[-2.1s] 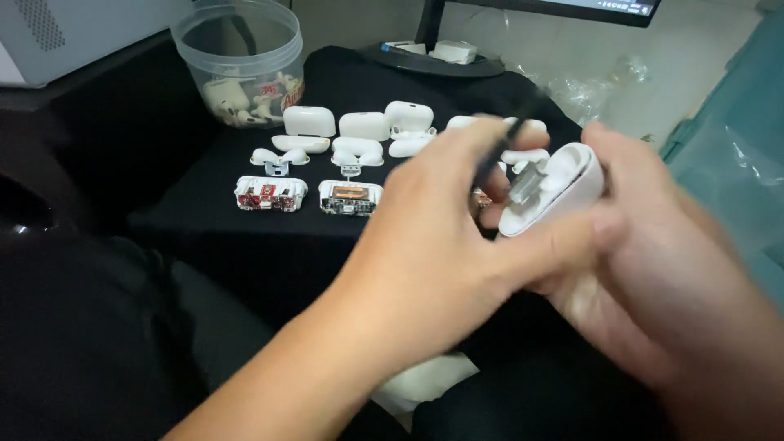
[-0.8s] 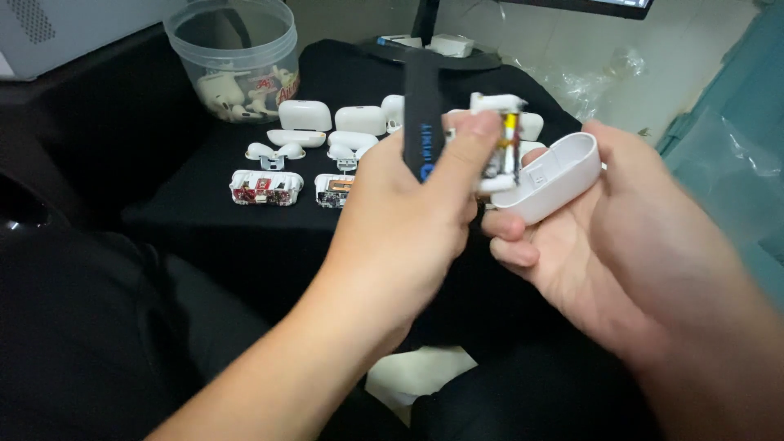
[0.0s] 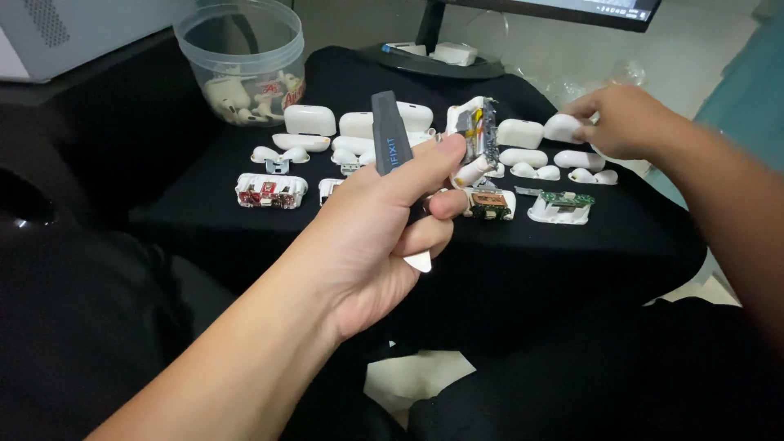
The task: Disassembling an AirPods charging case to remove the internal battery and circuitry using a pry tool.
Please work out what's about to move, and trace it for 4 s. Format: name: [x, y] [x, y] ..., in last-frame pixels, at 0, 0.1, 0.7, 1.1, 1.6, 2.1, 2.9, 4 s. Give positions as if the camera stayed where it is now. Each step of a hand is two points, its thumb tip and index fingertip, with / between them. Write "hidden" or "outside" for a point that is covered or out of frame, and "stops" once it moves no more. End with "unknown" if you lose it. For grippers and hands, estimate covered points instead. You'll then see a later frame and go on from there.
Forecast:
black iFixit pry tool: [394, 159] [396, 160] [405, 162] [408, 162] [422, 152] [401, 150] [391, 146] [415, 151]
wide white outer case shell: [565, 129] [563, 133] [587, 119] [571, 139] stops
inner case assembly with battery and circuit board: [474, 138] [474, 139] [487, 144] [492, 147] [517, 152] [514, 165] [652, 198] [640, 222]
small metal hinge piece: hidden hidden hidden hidden [483, 152] [482, 156] [476, 145] [508, 167]
left hand: [461, 141]/[454, 158] [464, 143]/[460, 157] [476, 147]/[477, 149] [481, 149]/[470, 159] [515, 169]/[499, 135] [469, 137]/[491, 149] [457, 138]/[467, 159] [486, 151]/[495, 192]
right hand: [577, 131]/[556, 121] [580, 133]/[554, 126] [602, 127]/[590, 110] [595, 131]/[572, 107] [518, 165]/[487, 191] [519, 179]/[469, 173] [656, 202]/[661, 200] [652, 240]/[627, 204]

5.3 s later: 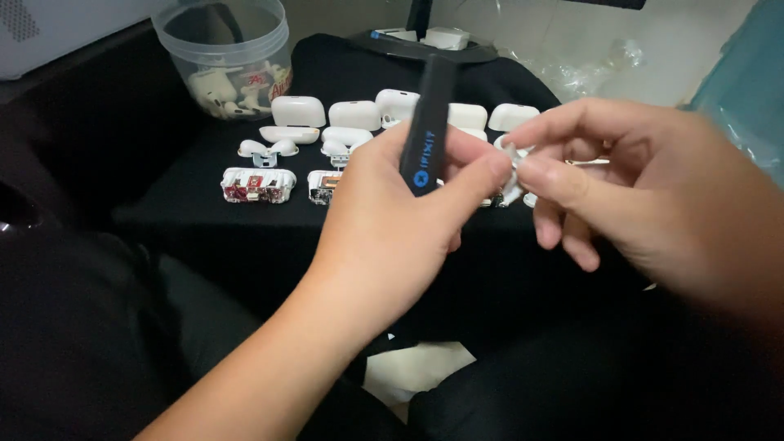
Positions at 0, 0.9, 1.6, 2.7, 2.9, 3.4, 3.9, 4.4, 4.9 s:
black iFixit pry tool: [425, 147] [421, 146] hidden [392, 65] [400, 98] [406, 96] [415, 93] [421, 97] [400, 90]
white AirPods case with hinged lid: [212, 88] [212, 88] hidden [443, 137] [468, 147] [475, 150] [497, 148] [509, 138] [518, 107]
left hand: [505, 163]/[492, 173] [475, 147]/[488, 160] outside/[418, 4] [448, 96]/[440, 118] [462, 105]/[438, 133] [455, 113]/[442, 153] [460, 90]/[449, 137] [465, 95]/[479, 111] [474, 108]/[490, 56]
right hand: [519, 168]/[495, 167] [592, 177]/[632, 184] [589, 146]/[593, 181] [384, 162]/[407, 83] [427, 144]/[411, 138] [501, 109]/[430, 148] [520, 108]/[446, 149] [527, 112]/[459, 132] [463, 142]/[536, 72]

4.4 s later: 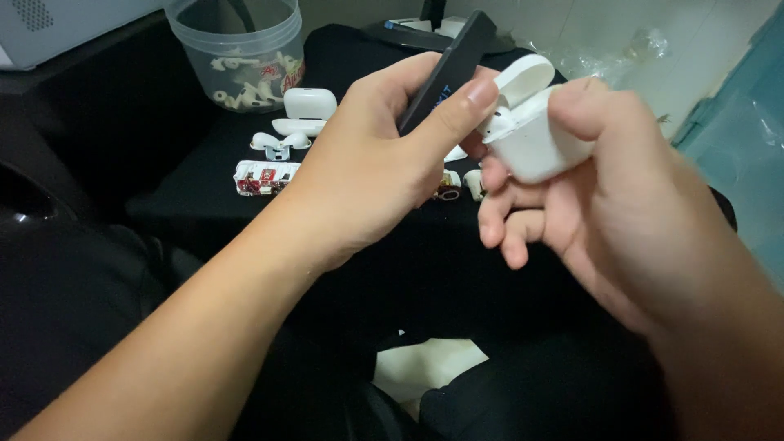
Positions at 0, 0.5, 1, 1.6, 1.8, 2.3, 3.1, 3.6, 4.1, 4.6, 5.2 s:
black iFixit pry tool: [441, 86] [419, 78] [418, 81] [436, 85] [442, 87] [509, 150] [440, 117] [391, 93] [431, 126] [436, 131] [454, 140]
white AirPods case with hinged lid: [535, 129] [548, 96] [531, 112] [518, 161] [521, 164] [564, 193] [553, 178] [519, 193] [544, 198] stops
white earbud: [497, 125] hidden hidden [483, 141] [486, 145] hidden hidden hidden hidden hidden hidden
left hand: [489, 83]/[501, 101] [501, 96]/[515, 41] [506, 104]/[506, 58] [495, 91]/[485, 114] [491, 93]/[495, 102] [537, 197]/[537, 166] outside [466, 103]/[440, 74] [500, 147]/[500, 123] [506, 144]/[497, 132] [510, 142]/[502, 144]
right hand: [554, 102]/[479, 123] [485, 133]/[565, 58] [483, 128]/[542, 72] [546, 102]/[468, 150] [546, 114]/[491, 151] [543, 147]/[537, 188] [552, 116]/[481, 144] [524, 121]/[466, 179] [533, 128]/[501, 192] [514, 154]/[505, 220] [516, 139]/[478, 204]

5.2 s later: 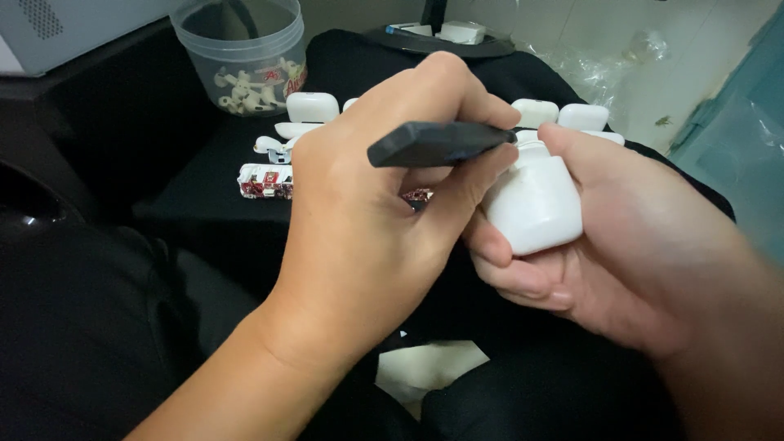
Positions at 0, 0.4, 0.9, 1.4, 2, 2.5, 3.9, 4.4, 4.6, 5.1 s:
black iFixit pry tool: [447, 142] [446, 151] [428, 114] [396, 106] [396, 99] [404, 103] [411, 115] [423, 105] [368, 47] [363, 63]
white AirPods case with hinged lid: [534, 198] [541, 189] [534, 196] [531, 216] [536, 224] [545, 224] [537, 257] [532, 240] [546, 173] [545, 171]
left hand: [502, 144]/[494, 145] [505, 137]/[495, 141] [501, 133]/[471, 118] [457, 119]/[451, 107] [464, 118]/[454, 100] [472, 116]/[460, 102] [456, 122]/[457, 132] [452, 97]/[466, 107] [424, 54]/[421, 33] [462, 84]/[445, 61]
right hand: [511, 141]/[474, 205] [517, 123]/[492, 185] [518, 126]/[478, 182] [525, 141]/[466, 231] [519, 138]/[458, 234] [519, 142]/[469, 242] [486, 184]/[470, 277] [473, 151]/[452, 268] [531, 96]/[468, 181] [536, 118]/[472, 166]

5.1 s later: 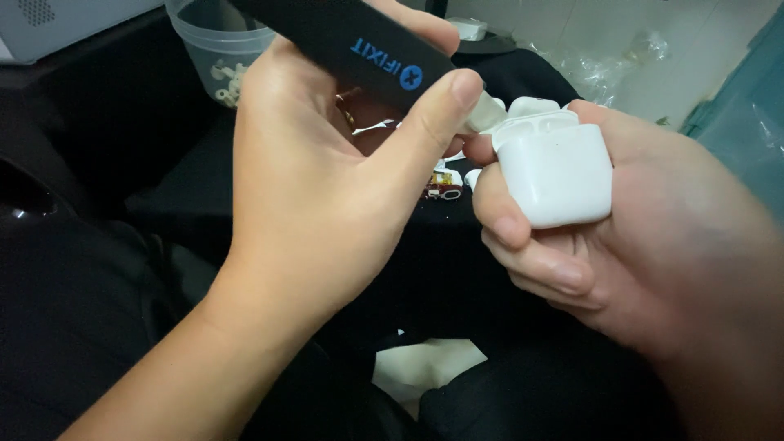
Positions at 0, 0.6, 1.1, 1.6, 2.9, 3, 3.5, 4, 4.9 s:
black iFixit pry tool: [374, 55] [385, 60] [383, 52] [470, 113] [446, 81] [442, 88] [397, 111] [415, 116] [372, 55]
white AirPods case with hinged lid: [552, 169] [558, 179] [555, 175] [552, 173] [542, 210] [537, 215] [551, 242] [516, 260] [549, 201]
left hand: [475, 78]/[457, 54] [479, 81]/[471, 54] [478, 79]/[454, 53] [501, 105]/[463, 95] [493, 139]/[491, 95] [491, 130]/[480, 112] [453, 136]/[453, 129] [466, 168]/[453, 152] [452, 80]/[437, 60]
right hand: [544, 115]/[479, 164] [614, 50]/[487, 175] [569, 76]/[465, 177] [551, 86]/[499, 182] [549, 126]/[484, 218] [545, 128]/[480, 224] [533, 137]/[478, 263] [506, 167]/[462, 284] [554, 100]/[470, 209]

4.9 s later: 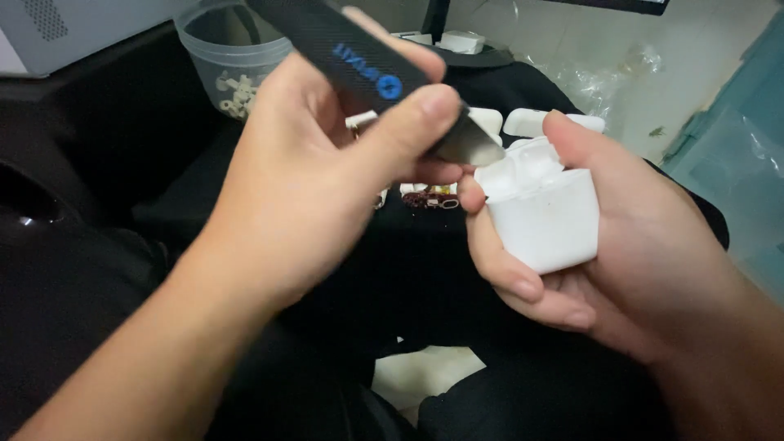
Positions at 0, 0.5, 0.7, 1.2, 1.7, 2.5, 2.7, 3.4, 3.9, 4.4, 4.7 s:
black iFixit pry tool: [374, 76] [418, 102] [438, 146] [433, 146] [406, 125] [398, 117] [398, 130] [394, 116] [394, 112] [364, 106] [355, 107]
white AirPods case with hinged lid: [543, 212] [538, 209] [532, 211] [541, 221] [538, 239] [539, 256] [535, 271] [545, 240] [537, 266] [552, 185] [562, 180]
left hand: [448, 99]/[435, 79] [499, 132]/[458, 118] [511, 138]/[462, 137] [512, 156]/[456, 161] [495, 156]/[465, 143] [461, 145]/[448, 136] [449, 149]/[435, 131] [496, 145]/[446, 133] [466, 143]/[440, 140] [424, 96]/[429, 97] [403, 87]/[408, 101]
right hand: [547, 115]/[467, 219] [535, 117]/[451, 192] [533, 125]/[468, 186] [546, 136]/[482, 228] [521, 186]/[479, 267] [500, 209]/[480, 287] [494, 210]/[474, 307] [502, 195]/[487, 262] [494, 224]/[481, 301] [550, 127]/[469, 183] [575, 102]/[478, 164]

